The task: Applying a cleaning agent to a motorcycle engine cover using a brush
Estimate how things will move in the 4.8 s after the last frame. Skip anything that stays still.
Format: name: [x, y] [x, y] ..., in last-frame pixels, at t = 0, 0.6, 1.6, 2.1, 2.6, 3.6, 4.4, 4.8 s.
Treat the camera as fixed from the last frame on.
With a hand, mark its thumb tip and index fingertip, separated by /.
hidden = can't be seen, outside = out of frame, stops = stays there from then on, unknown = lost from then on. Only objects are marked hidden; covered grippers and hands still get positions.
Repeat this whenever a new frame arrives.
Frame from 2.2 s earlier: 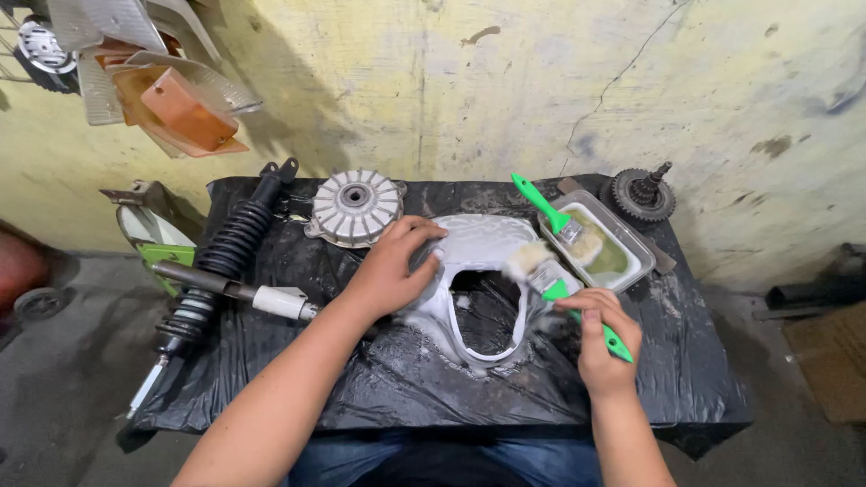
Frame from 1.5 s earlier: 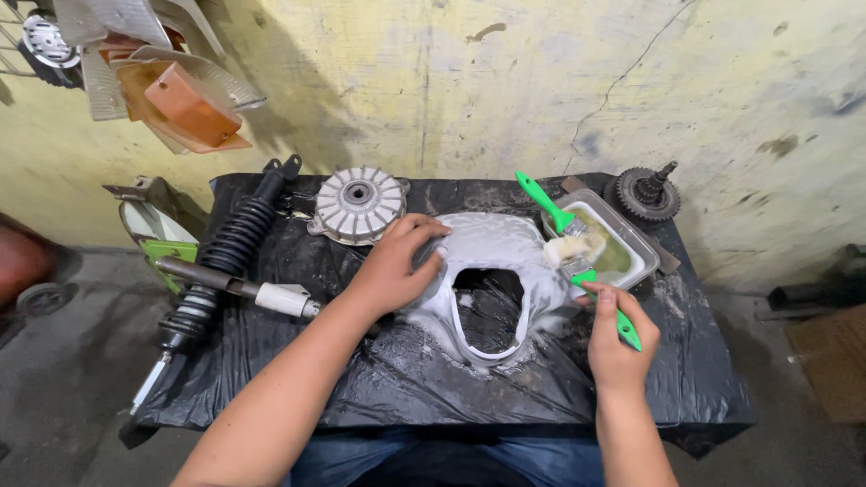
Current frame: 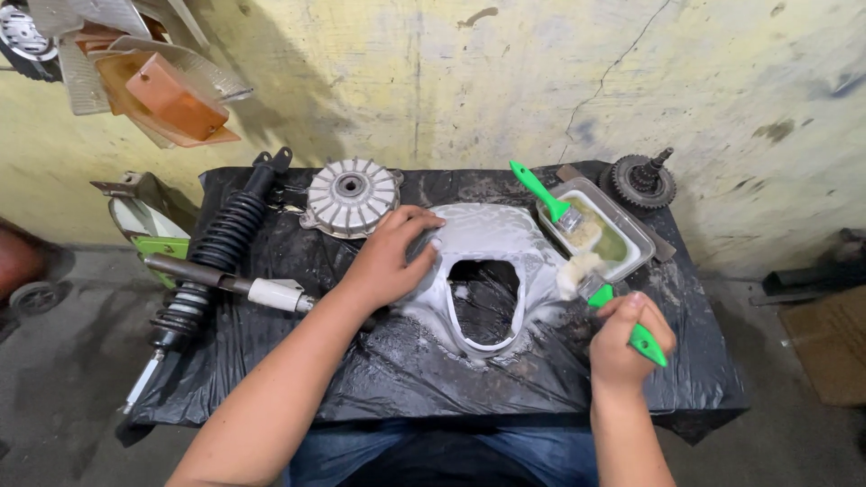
green-handled paintbrush: [612, 306] [593, 318] [557, 317] [556, 317] [581, 307] [584, 313] [578, 320] [569, 318]
right hand: [641, 290]/[603, 322] [616, 291]/[587, 330] [575, 311]/[551, 335] [557, 323]/[544, 336] [597, 303]/[570, 323] [594, 302]/[589, 314] [588, 310]/[587, 313] [578, 308]/[575, 311]

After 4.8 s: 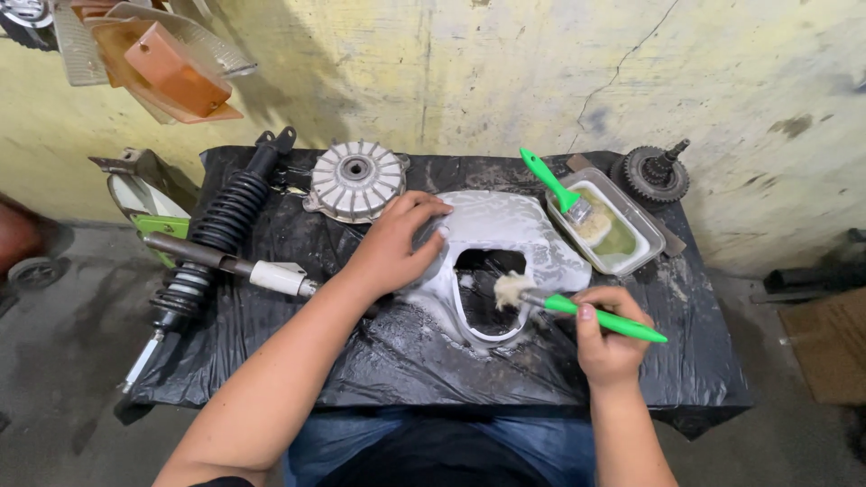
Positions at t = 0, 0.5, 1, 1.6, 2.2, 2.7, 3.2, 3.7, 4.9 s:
green-handled paintbrush: [576, 310] [588, 312] [598, 294] [581, 310] [585, 301] [609, 290] [601, 308] [611, 288] [631, 272]
right hand: [586, 301]/[583, 303] [594, 305]/[589, 304] [606, 287]/[600, 289] [602, 309]/[573, 318] [609, 299]/[579, 306] [636, 290]/[602, 292] [639, 294]/[599, 306] [641, 286]/[610, 284] [656, 286]/[635, 271]

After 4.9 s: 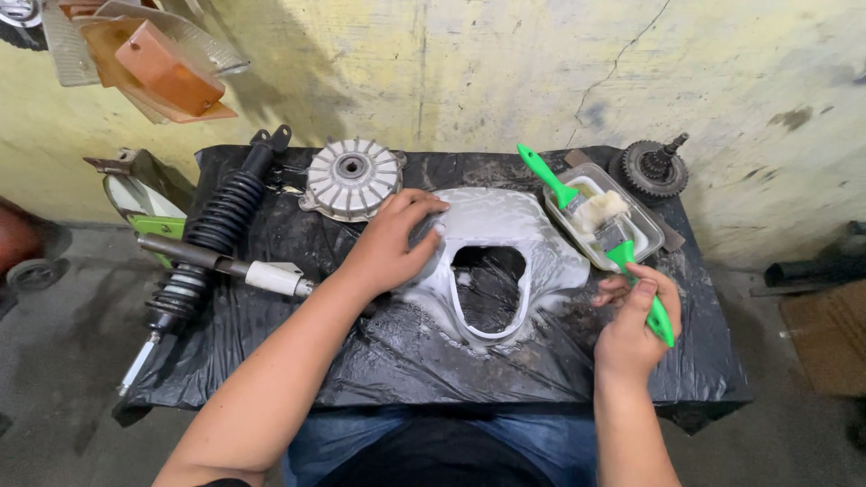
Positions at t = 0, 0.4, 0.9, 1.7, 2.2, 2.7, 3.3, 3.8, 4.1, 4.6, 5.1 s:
green-handled paintbrush: [629, 269] [566, 298] [571, 284] [576, 317] [558, 295] [556, 292] [535, 301] [531, 291] [546, 288] [557, 297] [562, 298]
right hand: [654, 283]/[632, 268] [580, 305]/[556, 306] [582, 289]/[581, 280] [607, 310]/[584, 308] [564, 310]/[566, 296] [557, 302]/[566, 288] [536, 317]/[540, 302] [532, 304]/[536, 288] [546, 301]/[552, 287] [560, 309]/[562, 298] [567, 310]/[566, 300]

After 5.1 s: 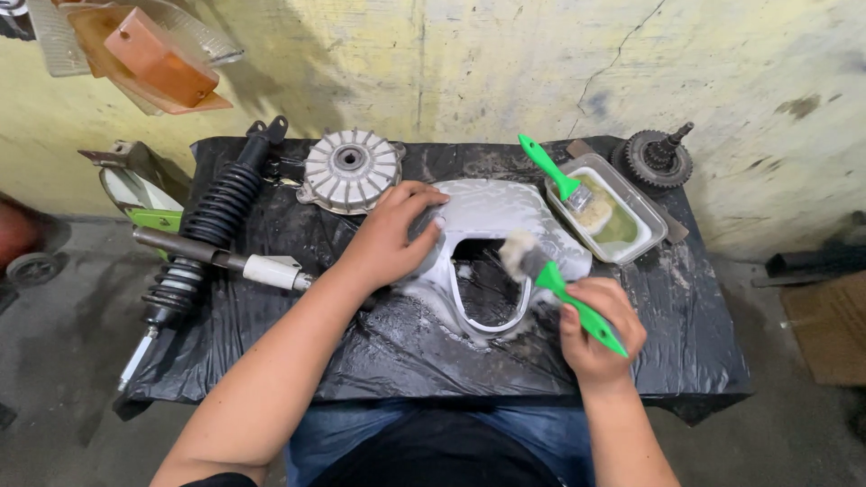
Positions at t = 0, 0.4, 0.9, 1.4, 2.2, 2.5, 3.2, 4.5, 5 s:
green-handled paintbrush: [563, 292] [580, 292] [531, 293] [500, 270] [498, 271] [510, 284] [500, 308] [544, 311] [606, 282]
right hand: [568, 304]/[567, 294] [585, 306]/[588, 295] [535, 310]/[531, 298] [498, 277]/[501, 264] [493, 277]/[494, 263] [516, 290]/[507, 279] [504, 317]/[497, 307] [547, 287]/[549, 302] [618, 256]/[612, 272]

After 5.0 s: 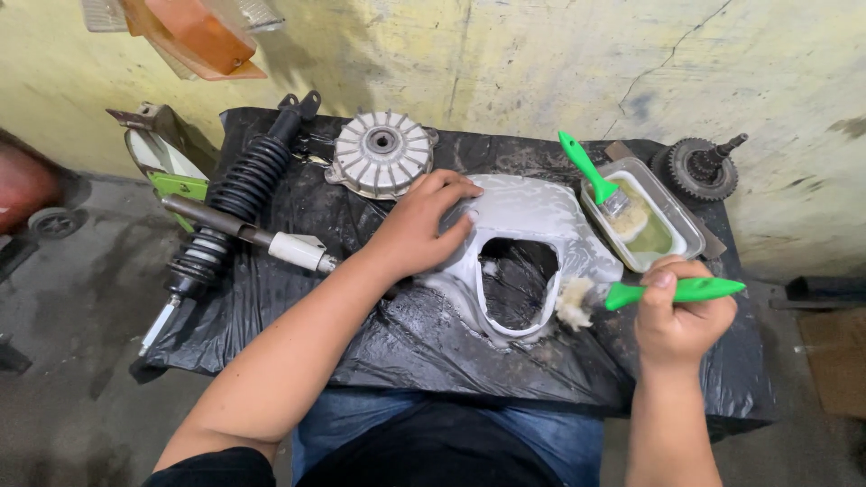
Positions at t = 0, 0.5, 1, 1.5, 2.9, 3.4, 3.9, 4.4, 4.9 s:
green-handled paintbrush: [644, 294] [605, 249] [608, 225] [612, 226] [717, 211] [684, 212] [737, 198] [756, 198] [760, 196]
right hand: [661, 269]/[651, 284] [607, 221]/[606, 238] [631, 186]/[616, 207] [635, 191]/[625, 209] [747, 180]/[740, 192] [681, 185]/[707, 223] [785, 166]/[753, 194] [823, 178]/[773, 203] [826, 181]/[773, 203]

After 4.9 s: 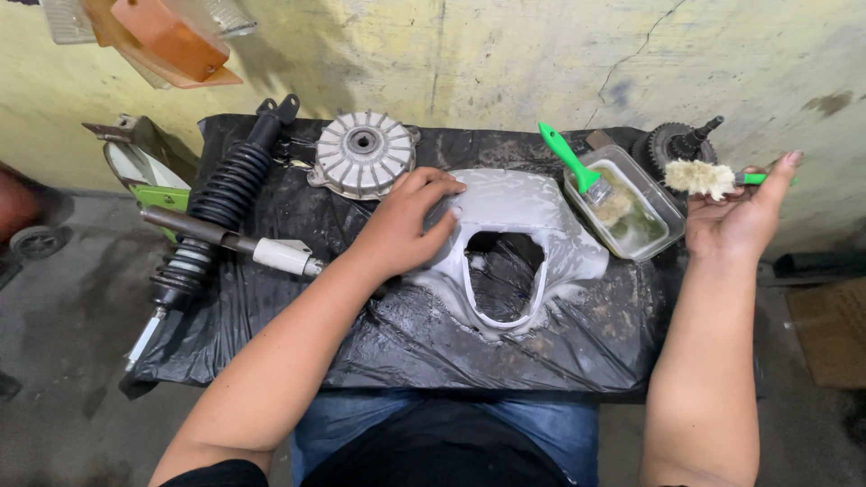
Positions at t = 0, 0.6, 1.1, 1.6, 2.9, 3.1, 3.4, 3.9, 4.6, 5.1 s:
green-handled paintbrush: [736, 179] [708, 176] [719, 179] [703, 179] [707, 176] [682, 181] [690, 180] stops
right hand: [798, 160]/[749, 184] [758, 150]/[733, 170] [784, 155]/[746, 177] [747, 150]/[733, 176] [762, 152]/[725, 175] [710, 147]/[704, 168] [731, 146]/[714, 172] [745, 151]/[724, 165] [715, 148]/[711, 165] [731, 148]/[720, 165]

